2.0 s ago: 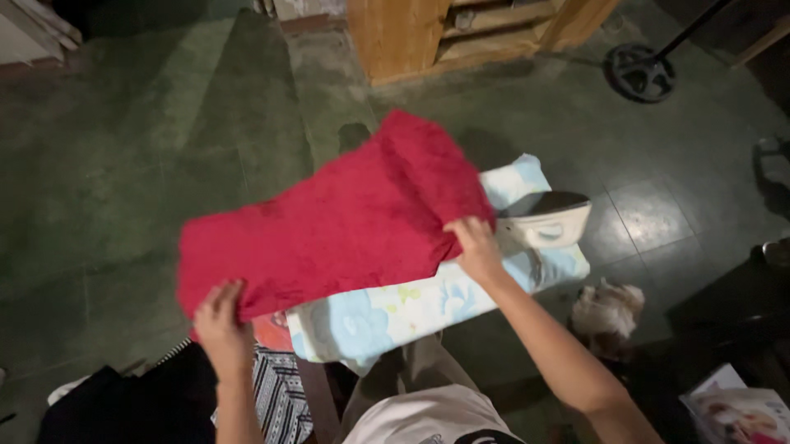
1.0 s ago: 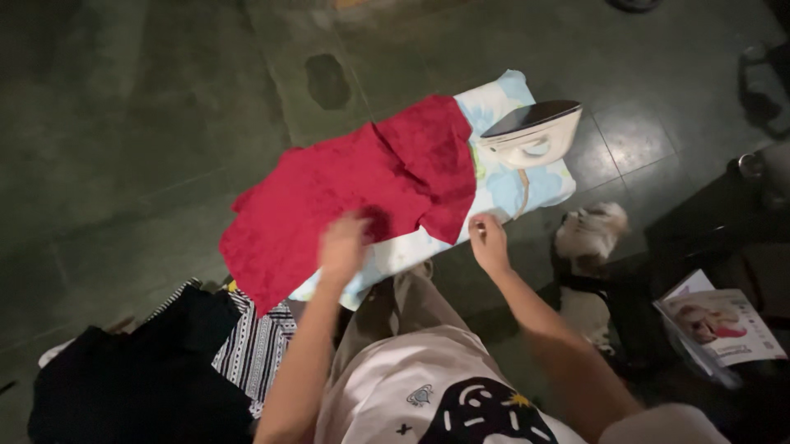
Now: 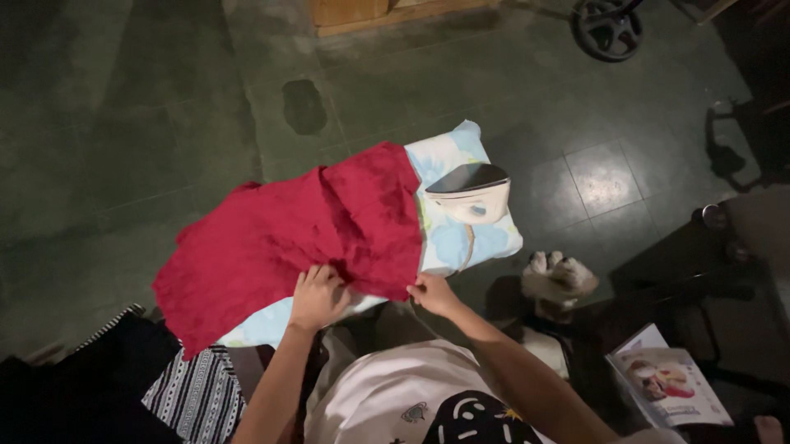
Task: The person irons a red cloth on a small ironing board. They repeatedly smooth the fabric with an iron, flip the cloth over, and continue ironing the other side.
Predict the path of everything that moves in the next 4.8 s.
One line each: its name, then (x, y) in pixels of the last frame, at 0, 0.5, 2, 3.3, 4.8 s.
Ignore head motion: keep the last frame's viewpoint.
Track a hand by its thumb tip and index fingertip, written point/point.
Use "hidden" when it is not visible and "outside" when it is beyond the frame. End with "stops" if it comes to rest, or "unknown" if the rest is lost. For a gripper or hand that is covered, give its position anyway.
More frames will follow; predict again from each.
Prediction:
red cloth: (294, 237) (266, 225) stops
white clothes iron: (470, 195) (470, 195) (321, 177) (208, 156) (337, 253)
left hand: (346, 292)/(345, 274) (391, 272)/(368, 235) (268, 189)/(257, 181) (175, 238)/(170, 246) (265, 274)/(240, 259)
right hand: (409, 285)/(417, 289) (473, 258)/(503, 239) (356, 207)/(363, 184) (281, 208)/(279, 184) (385, 274)/(374, 256)

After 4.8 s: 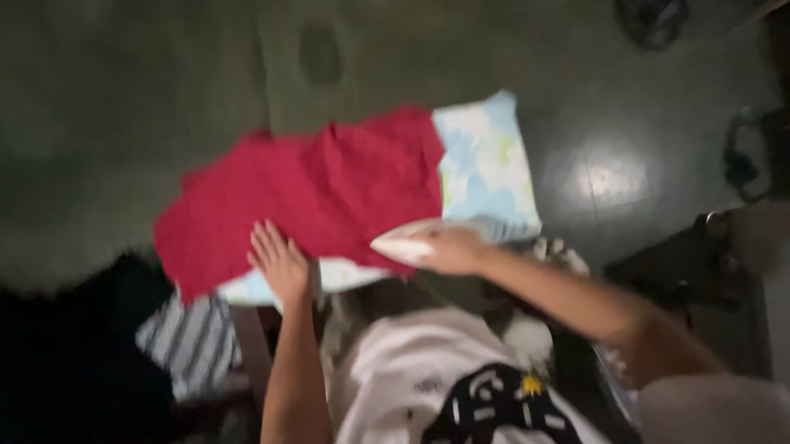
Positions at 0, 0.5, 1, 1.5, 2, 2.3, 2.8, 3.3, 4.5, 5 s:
white clothes iron: (426, 244) (434, 249) (442, 233) (417, 225) (316, 208) (311, 203) (370, 206) (301, 177) (351, 195) (323, 202)
left hand: (291, 241)/(267, 222) (286, 243)/(261, 224) (286, 248)/(262, 230) (287, 244)/(264, 223) (236, 214)/(222, 197) (228, 208)/(217, 189) (232, 205)/(223, 185) (228, 203)/(219, 183) (301, 224)/(277, 198) (258, 170)/(230, 138)
right hand: (416, 260)/(407, 239) (429, 271)/(412, 249) (430, 220)/(435, 198) (414, 221)/(418, 192) (291, 217)/(283, 189) (283, 205)/(279, 179) (363, 193)/(369, 176) (278, 173)/(282, 153) (332, 185)/(338, 165) (293, 213)/(282, 182)

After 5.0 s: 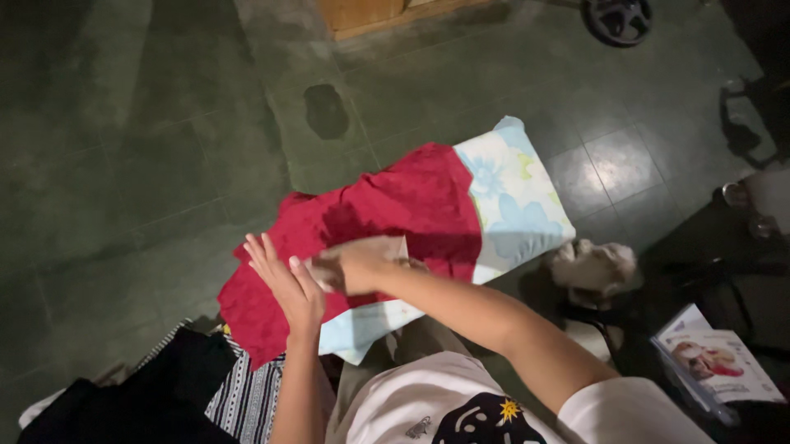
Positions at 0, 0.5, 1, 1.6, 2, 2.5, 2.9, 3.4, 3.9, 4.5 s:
white clothes iron: (355, 263) (453, 234) (459, 230) (436, 225) (388, 235) (361, 279) (388, 272) (419, 241) (403, 256) (417, 242)
left hand: (296, 257)/(264, 235) (400, 239)/(388, 215) (407, 246)/(393, 221) (376, 268)/(350, 244) (312, 277)/(273, 264) (290, 289)/(249, 272) (292, 300)/(257, 283) (307, 288)/(283, 265) (343, 265)/(326, 245) (366, 259)/(342, 238)
right hand: (332, 281)/(314, 254) (448, 219)/(459, 205) (447, 214)/(458, 197) (419, 218)/(424, 199) (373, 247)/(363, 227) (338, 298)/(322, 291) (371, 290)/(352, 274) (409, 226)/(414, 209) (400, 245)/(402, 225) (409, 224)/(419, 206)

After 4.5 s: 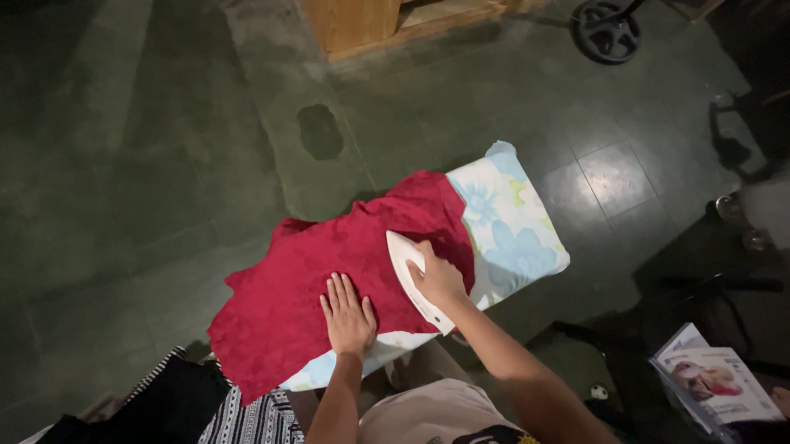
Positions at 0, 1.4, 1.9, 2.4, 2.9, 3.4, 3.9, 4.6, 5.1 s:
white clothes iron: (417, 279) (452, 277) (448, 278) (451, 281) (455, 287) (461, 302) (439, 259) (411, 286) (375, 293)
left hand: (365, 296)/(341, 274) (367, 299)/(345, 275) (366, 300)/(344, 278) (365, 300)/(342, 276) (365, 299)/(343, 276) (365, 299)/(343, 276) (363, 301)/(341, 279) (359, 317)/(331, 295) (302, 344)/(272, 327)
right hand: (409, 260)/(419, 242) (455, 248)/(464, 227) (457, 254)/(470, 239) (469, 252)/(483, 242) (469, 259)/(483, 250) (457, 285)/(464, 266) (428, 235)/(437, 219) (391, 284)/(386, 262) (355, 300)/(348, 278)

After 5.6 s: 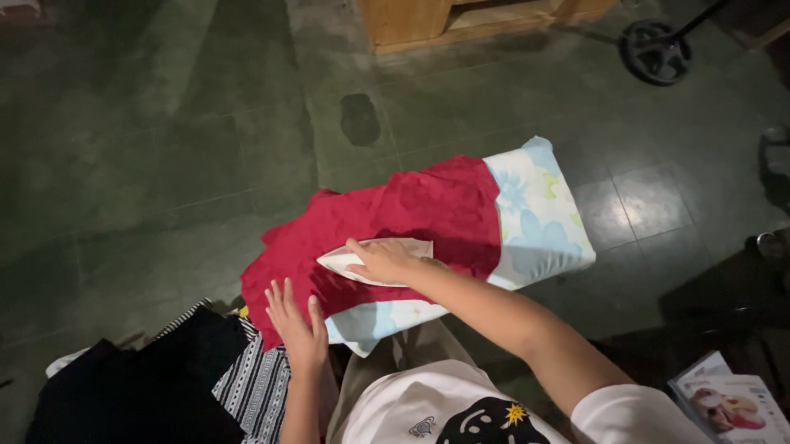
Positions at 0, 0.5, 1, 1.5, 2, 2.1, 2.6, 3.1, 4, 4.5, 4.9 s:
red cloth: (368, 232) (368, 232) (368, 232) (368, 232) (368, 232) (368, 232) (368, 232) (368, 232) (368, 232) (368, 232) (380, 259)
white clothes iron: (374, 261) (364, 257) (381, 256) (454, 255) (421, 231) (418, 237) (382, 244) (474, 238) (574, 182) (568, 233) (570, 239)
left hand: (315, 299)/(286, 281) (323, 286)/(298, 265) (320, 285)/(299, 264) (380, 270)/(355, 248) (381, 279)/(357, 256) (379, 279)/(356, 257) (340, 286)/(317, 264) (393, 288)/(379, 258) (366, 295)/(371, 271) (338, 317)/(328, 291) (332, 313)/(327, 291)
right hand: (350, 268)/(353, 246) (337, 262)/(338, 239) (360, 266)/(361, 245) (448, 243)/(458, 232) (406, 216)/(418, 204) (406, 226)/(417, 214) (368, 226)/(378, 214) (471, 214)/(485, 206) (559, 190)/(566, 187) (539, 248)/(536, 250) (534, 299)/(539, 295)

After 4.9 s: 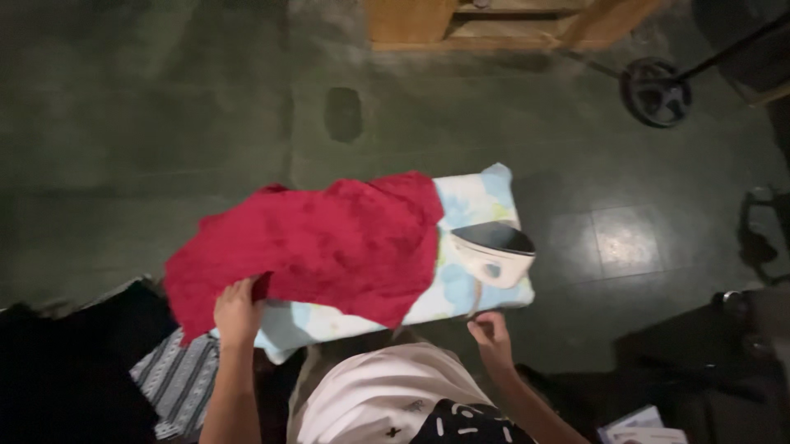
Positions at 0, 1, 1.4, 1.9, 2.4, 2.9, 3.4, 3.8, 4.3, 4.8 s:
red cloth: (311, 252) (271, 227) (271, 261) (250, 192) (331, 241) (338, 259) (334, 264) (315, 278) (292, 170) (337, 248)
left hand: (256, 300)/(254, 277) (195, 249)/(241, 255) (202, 260)/(209, 246) (107, 184)/(131, 169) (236, 326)/(243, 316) (260, 282)/(246, 277) (257, 306)/(243, 302) (243, 289)/(254, 283) (166, 198)/(180, 169) (252, 300)/(251, 289)
right hand: (467, 316)/(473, 313) (338, 209)/(320, 203) (401, 247)/(397, 223) (406, 110)/(397, 100) (442, 250)/(435, 245) (423, 294)/(427, 291) (423, 293)/(411, 290) (400, 267)/(390, 266) (430, 145)/(428, 130) (437, 245)/(435, 244)

